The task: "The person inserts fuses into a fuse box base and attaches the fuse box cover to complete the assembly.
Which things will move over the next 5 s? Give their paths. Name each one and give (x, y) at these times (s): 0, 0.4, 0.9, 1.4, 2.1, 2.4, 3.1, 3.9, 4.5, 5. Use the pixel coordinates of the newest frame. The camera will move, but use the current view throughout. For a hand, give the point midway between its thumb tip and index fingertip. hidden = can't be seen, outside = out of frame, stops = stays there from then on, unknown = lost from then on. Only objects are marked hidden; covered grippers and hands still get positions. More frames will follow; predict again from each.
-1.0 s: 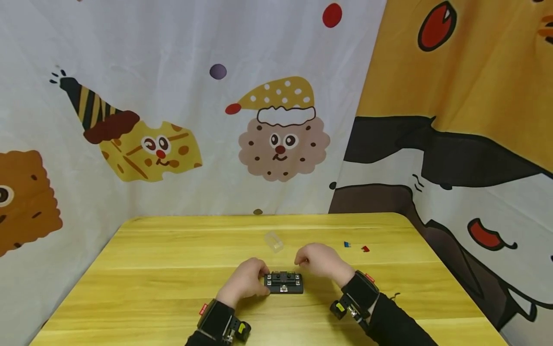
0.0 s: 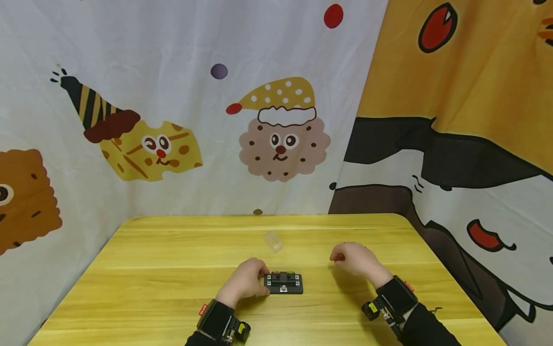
right hand: (337, 264) (358, 256) (371, 247) (372, 245) (373, 248) (372, 251) (370, 252) (369, 252) (369, 253) (365, 250)

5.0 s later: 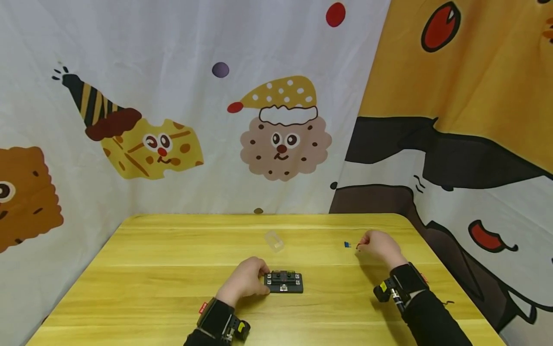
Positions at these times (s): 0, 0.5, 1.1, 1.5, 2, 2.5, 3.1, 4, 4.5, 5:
red blade fuse: (358, 247) (337, 246) (314, 251) (302, 258) (290, 264) (282, 269) (276, 273) (274, 275) hidden hidden
right hand: (365, 249) (344, 248) (320, 255) (306, 261) (295, 266) (285, 273) (281, 276) stops

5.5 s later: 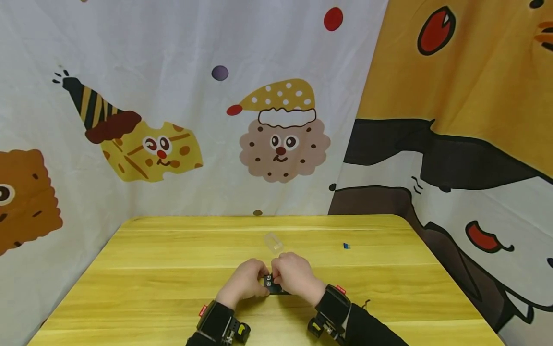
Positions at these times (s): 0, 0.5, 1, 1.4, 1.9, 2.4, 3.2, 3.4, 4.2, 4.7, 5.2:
right hand: (278, 282) (278, 283) (278, 282) (278, 283) (286, 273) (304, 262) (332, 250) (337, 248) (348, 244) (348, 247) (348, 249)

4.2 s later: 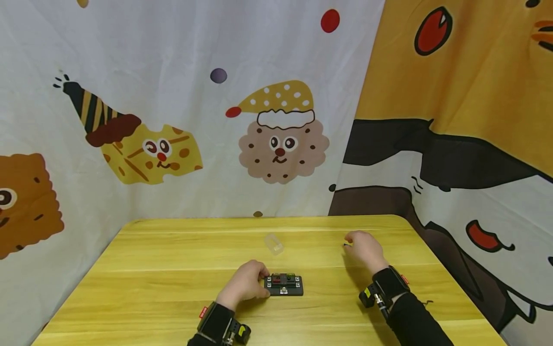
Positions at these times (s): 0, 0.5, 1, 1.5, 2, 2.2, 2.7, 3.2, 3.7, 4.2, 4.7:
blue blade fuse: (346, 245) (346, 245) (346, 245) (346, 245) (345, 244) (344, 244) (340, 244) (335, 244) (323, 250) (312, 258) (303, 267)
right hand: (348, 245) (348, 247) (348, 250) (349, 251) (350, 249) (350, 249) (350, 247) (340, 245) (328, 251) (316, 259) (307, 268)

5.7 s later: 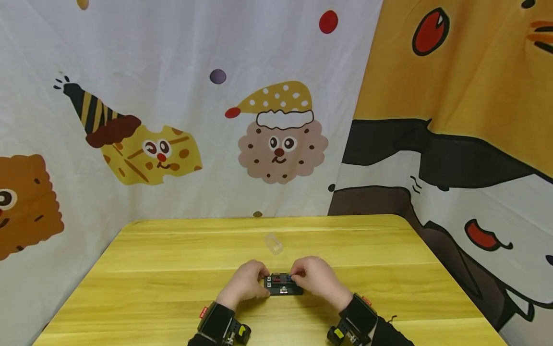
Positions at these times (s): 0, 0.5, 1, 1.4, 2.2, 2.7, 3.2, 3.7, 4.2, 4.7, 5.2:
right hand: (294, 279) (294, 281) (294, 282) (294, 283) (295, 284) (295, 283) (293, 275) (292, 258) (289, 249) (283, 247) (282, 250)

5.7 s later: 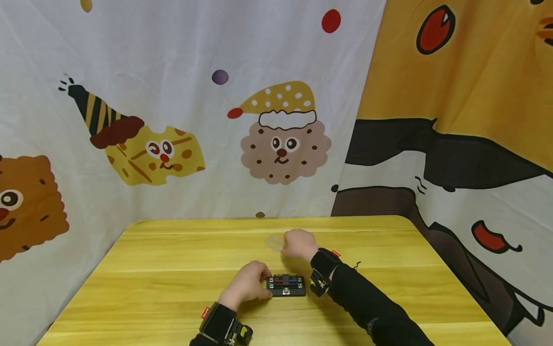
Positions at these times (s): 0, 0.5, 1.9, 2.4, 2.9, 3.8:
clear plastic fuse box cover: (276, 243) (290, 241) (286, 274) (284, 277) stops
right hand: (289, 251) (300, 244) (299, 275) (298, 278) stops

